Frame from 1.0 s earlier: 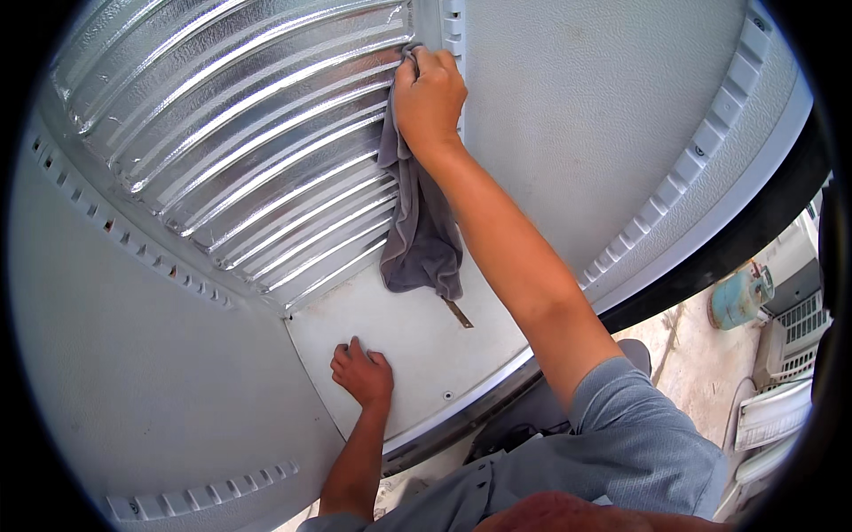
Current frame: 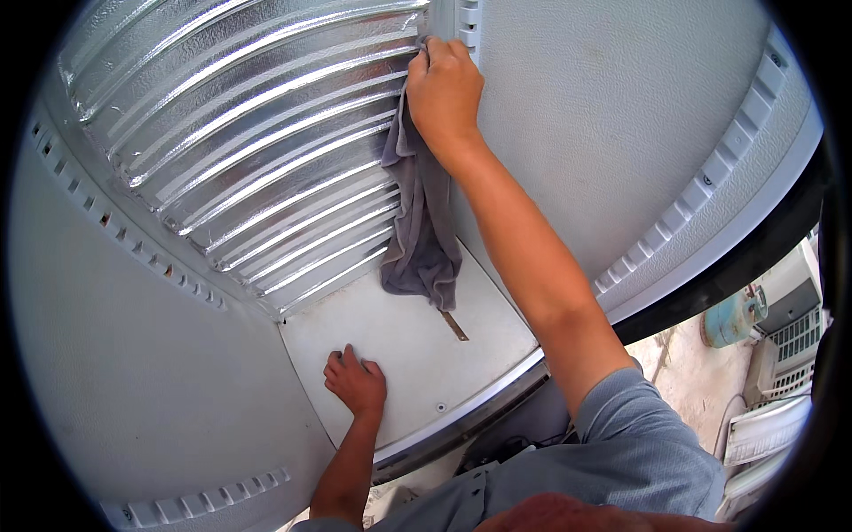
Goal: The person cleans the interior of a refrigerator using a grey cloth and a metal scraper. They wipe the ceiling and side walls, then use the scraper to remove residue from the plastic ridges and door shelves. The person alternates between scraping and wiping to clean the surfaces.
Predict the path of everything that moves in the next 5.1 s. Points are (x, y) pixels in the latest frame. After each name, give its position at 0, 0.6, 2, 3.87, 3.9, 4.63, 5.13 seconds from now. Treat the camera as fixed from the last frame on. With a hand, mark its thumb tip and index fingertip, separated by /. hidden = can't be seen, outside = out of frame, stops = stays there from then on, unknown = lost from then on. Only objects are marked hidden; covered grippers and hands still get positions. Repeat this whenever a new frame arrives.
grey cloth: (422, 206) (423, 188) (415, 153) (422, 132) (417, 130) (430, 92) (422, 71)
right hand: (423, 54)/(427, 46) (410, 27)/(415, 24) outside outside outside outside outside

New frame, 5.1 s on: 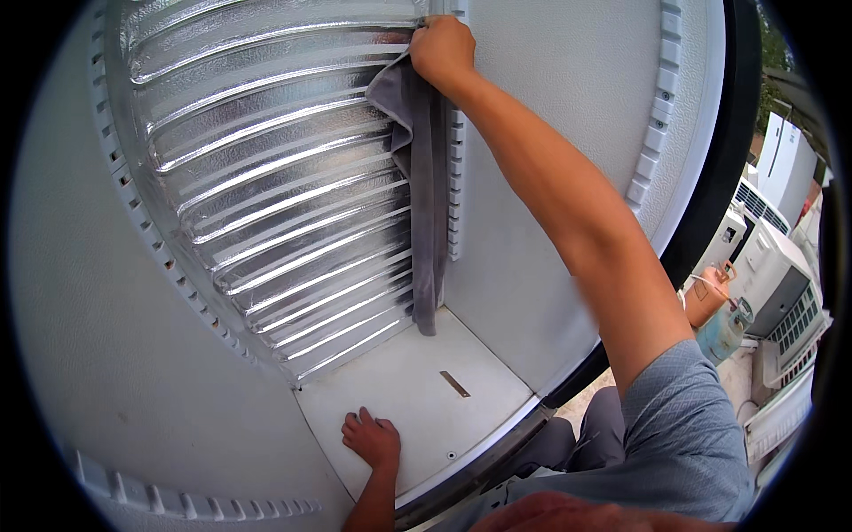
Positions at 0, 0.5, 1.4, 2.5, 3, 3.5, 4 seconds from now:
grey cloth: (425, 176) (422, 156) (429, 142) (415, 101) (425, 77) (424, 47) (436, 50)
left hand: (379, 423)/(364, 413) (380, 423)/(365, 412) (379, 423)/(363, 413) (375, 423)/(360, 412) (375, 434)/(360, 422) (436, 355)/(427, 352) unknown
right hand: (422, 30)/(423, 30) (407, 4)/(408, 12) outside outside outside outside outside

